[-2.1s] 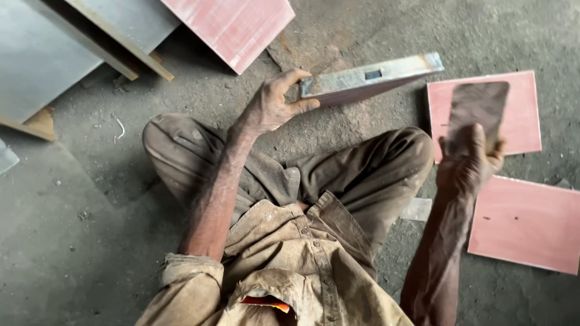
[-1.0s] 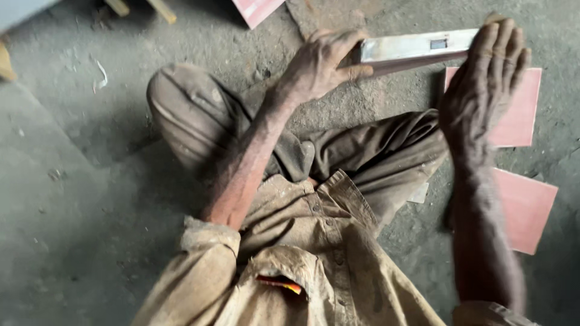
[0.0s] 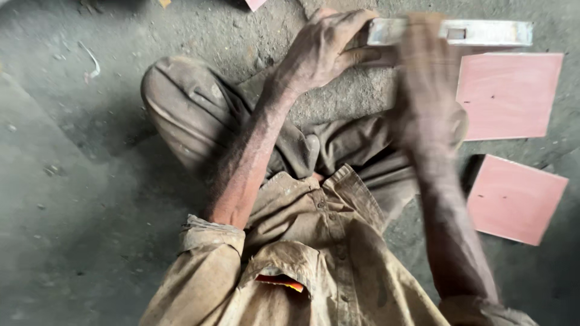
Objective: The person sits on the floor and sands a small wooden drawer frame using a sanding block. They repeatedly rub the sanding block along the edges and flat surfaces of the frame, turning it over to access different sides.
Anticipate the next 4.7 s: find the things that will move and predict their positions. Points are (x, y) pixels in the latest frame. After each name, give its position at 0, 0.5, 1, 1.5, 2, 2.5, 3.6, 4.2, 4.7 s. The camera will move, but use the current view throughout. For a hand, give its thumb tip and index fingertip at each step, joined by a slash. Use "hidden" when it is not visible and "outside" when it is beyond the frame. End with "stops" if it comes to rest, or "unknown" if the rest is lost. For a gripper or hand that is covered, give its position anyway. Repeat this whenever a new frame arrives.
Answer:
pink drawer panel with grey metal edges: (453, 38) (460, 34) (434, 39) (428, 32) (427, 37) (427, 33) (410, 23) (394, 17) (413, 8)
brown sandpaper piece: (424, 22) (532, 10) (373, 25) (377, 18) (511, 10) (511, 11) hidden (330, 7) outside
left hand: (372, 56)/(374, 20) (393, 56)/(389, 24) (343, 36)/(359, 16) (339, 39)/(351, 14) (368, 53)/(365, 24) (368, 55)/(362, 25) (352, 47)/(348, 10) (325, 38)/(320, 7) (322, 22)/outside
right hand: (422, 84)/(417, 34) (471, 58)/(491, 11) (385, 75)/(386, 34) (386, 73)/(370, 29) (443, 43)/(494, 2) (458, 62)/(469, 18) (417, 16)/outside (294, 70)/(308, 16) (349, 47)/(351, 1)

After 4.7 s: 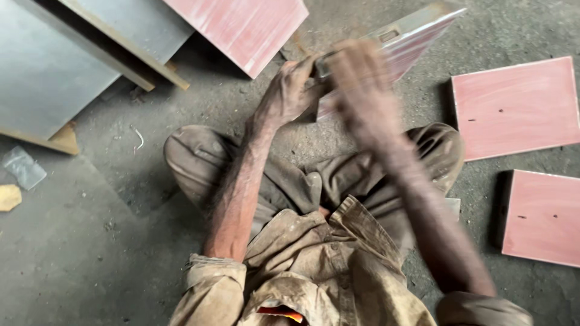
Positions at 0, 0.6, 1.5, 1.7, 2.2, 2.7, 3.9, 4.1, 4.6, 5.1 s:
pink drawer panel with grey metal edges: (399, 53) (412, 49) (384, 65) (365, 69) (372, 63) (369, 65) (378, 65) (368, 69) (351, 80) (380, 60)
brown sandpaper piece: (353, 47) (358, 62) (383, 36) (388, 31) (456, 16) hidden (461, 13) (443, 25) (456, 134) (447, 128)
left hand: (321, 77)/(323, 48) (339, 76)/(341, 55) (346, 79)/(335, 65) (337, 81)/(327, 64) (322, 82)/(312, 64) (326, 76)/(316, 60) (334, 84)/(325, 67) (338, 89)/(331, 44) (412, 39)/(387, 27) (332, 61)/(324, 44)
right hand: (349, 93)/(342, 58) (362, 101)/(340, 77) (411, 64)/(414, 22) (389, 72)/(381, 34) (415, 49)/(439, 12) (434, 40)/(457, 5) (427, 47)/(431, 20) (416, 60)/(435, 19) (459, 128)/(471, 108) (443, 144)/(462, 124)

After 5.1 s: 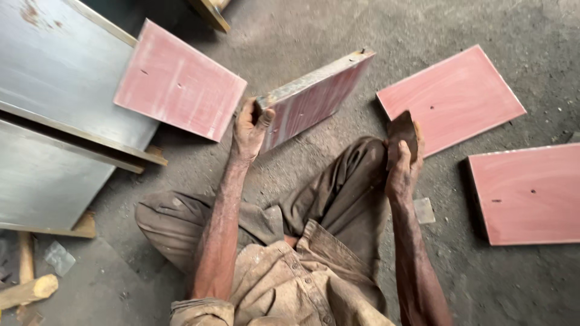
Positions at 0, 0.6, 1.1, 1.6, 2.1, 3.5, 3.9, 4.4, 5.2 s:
pink drawer panel with grey metal edges: (313, 100) (318, 116) (342, 100) (339, 105) (347, 99) (338, 98) (327, 117) (332, 119) (319, 128)
brown sandpaper piece: (402, 136) (386, 112) (294, 135) (328, 94) (304, 114) (308, 108) (346, 96) (364, 108) (350, 111)
left hand: (267, 114)/(266, 101) (245, 149)/(261, 147) (272, 132)/(297, 134) (283, 121)/(305, 127) (270, 139)/(293, 145) (295, 126)/(287, 132) (305, 123)/(303, 136) (312, 128)/(307, 137) (295, 135)/(291, 146)
right hand: (404, 151)/(415, 128) (381, 130)/(377, 101) (336, 145)/(323, 143) (339, 125)/(316, 107) (317, 138)/(294, 119) (326, 125)/(312, 106) (367, 109)/(347, 89) (384, 117)/(359, 104) (379, 112)/(359, 104)

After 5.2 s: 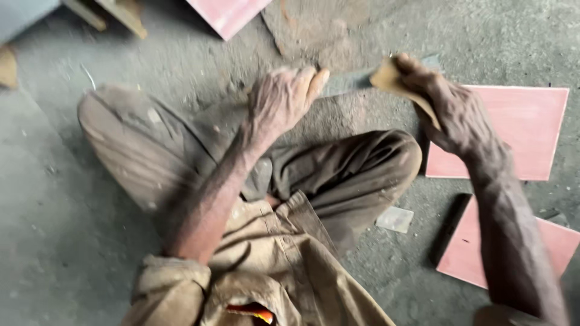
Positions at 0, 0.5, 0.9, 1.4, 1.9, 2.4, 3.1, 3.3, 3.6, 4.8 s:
pink drawer panel with grey metal edges: (352, 83) (362, 79) (362, 86) (363, 90) (368, 88) (360, 83) (377, 80) (386, 84) (391, 77) (369, 91)
brown sandpaper piece: (399, 85) (476, 87) (476, 79) (449, 60) (459, 67) (439, 91) (437, 96) (467, 86) (472, 104) (404, 73)
left hand: (322, 78)/(308, 86) (319, 78)/(304, 88) (319, 82)/(304, 92) (322, 87)/(305, 95) (324, 86)/(309, 90) (321, 85)/(306, 93) (339, 75)/(330, 82) (344, 80)/(333, 81) (350, 73)/(337, 85) (350, 79)/(336, 89)
right hand: (426, 104)/(415, 85) (486, 94)/(477, 76) (454, 80)/(473, 72) (429, 69)/(439, 72) (426, 75)/(445, 85) (440, 68)/(444, 72) (446, 72)/(451, 72) (462, 70)/(463, 77) (460, 93)/(474, 89) (395, 107)/(430, 71)

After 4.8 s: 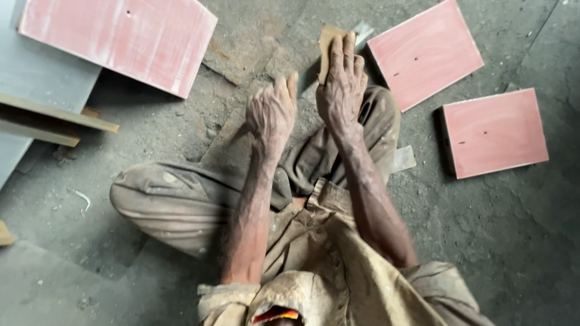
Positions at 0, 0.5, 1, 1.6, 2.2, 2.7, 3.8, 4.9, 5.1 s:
pink drawer panel with grey metal edges: (313, 77) (293, 70) (295, 68) (309, 64) (275, 90) (275, 90) (296, 71) (291, 84) (275, 92)
brown sandpaper piece: (330, 50) (315, 37) (312, 23) (255, 58) (314, 12) hidden (242, 49) (352, 24) (286, 44)
left hand: (293, 75)/(286, 91) (215, 72)/(258, 82) (215, 73)/(251, 82) (215, 62)/(247, 68) (192, 67)/(208, 74) (196, 50)/(210, 59) (209, 53)/(215, 57) (217, 52)/(230, 74) (210, 58)/(215, 83)
right hand: (339, 79)/(347, 38) (325, 67)/(315, 39) (303, 63)/(303, 36) (261, 85)/(260, 48) (296, 35)/(299, 5) (303, 38)/(312, 8) (238, 111)/(252, 68) (322, 45)/(338, 17) (304, 65)/(308, 26)

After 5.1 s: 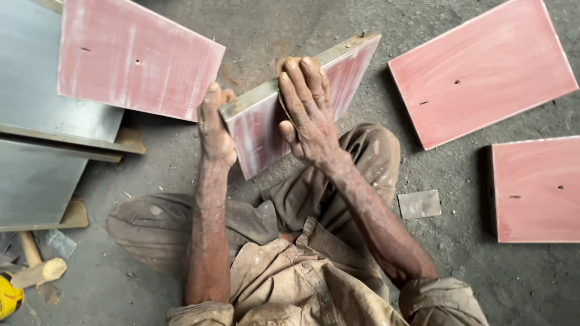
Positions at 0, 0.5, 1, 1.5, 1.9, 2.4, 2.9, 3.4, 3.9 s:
pink drawer panel with grey metal edges: (281, 118) (295, 113) (352, 87) (349, 88) (313, 109) (315, 114) (302, 111) (303, 100) (331, 78)
brown sandpaper piece: (290, 71) (374, 36) (362, 57) (350, 78) (340, 94) (407, 65) (369, 28) outside (437, 19)
left hand: (211, 92)/(223, 111) (213, 97)/(224, 113) (271, 100)/(271, 100) (270, 94)/(279, 100) (229, 111)/(249, 126) (229, 114)/(244, 131) (225, 130)/(236, 134) (233, 115)/(245, 109) (267, 94)/(293, 96)
right hand: (312, 90)/(314, 50) (347, 67)/(366, 30) (308, 155)/(288, 118) (314, 158)/(295, 121) (346, 120)/(334, 89) (414, 88)/(410, 53) (402, 27)/(393, 23) (364, 2)/outside (422, 43)/outside

